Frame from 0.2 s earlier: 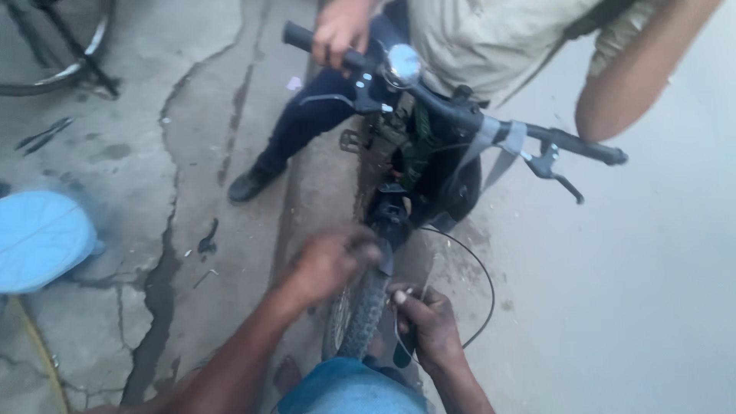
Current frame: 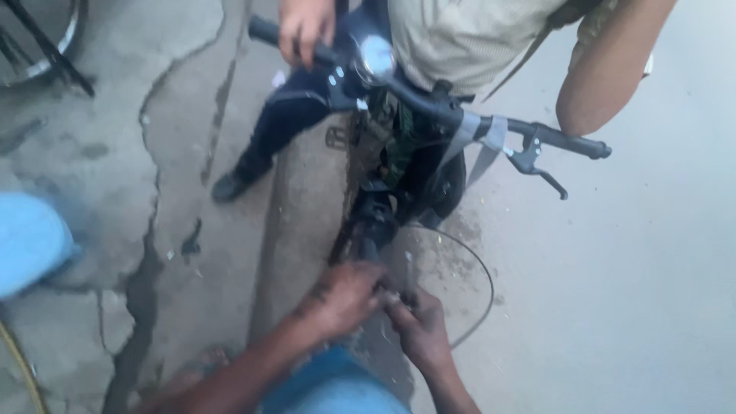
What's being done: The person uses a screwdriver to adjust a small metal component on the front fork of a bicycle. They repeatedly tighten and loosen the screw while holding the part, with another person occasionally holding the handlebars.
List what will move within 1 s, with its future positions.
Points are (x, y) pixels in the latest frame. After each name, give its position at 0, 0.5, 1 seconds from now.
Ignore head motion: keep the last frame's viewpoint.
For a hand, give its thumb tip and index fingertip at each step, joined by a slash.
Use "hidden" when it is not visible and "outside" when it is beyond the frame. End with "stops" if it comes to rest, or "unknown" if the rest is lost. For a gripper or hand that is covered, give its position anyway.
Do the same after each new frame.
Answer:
green-handled screwdriver: (409, 297) (399, 279) (396, 270)
black brake cable with metal end: (492, 287) (514, 279) (501, 280)
left hand: (392, 296)/(388, 283) (389, 279)/(384, 272) (388, 271)/(390, 270)
right hand: (388, 298)/(383, 301) (380, 287)/(386, 285) (384, 286)/(393, 280)

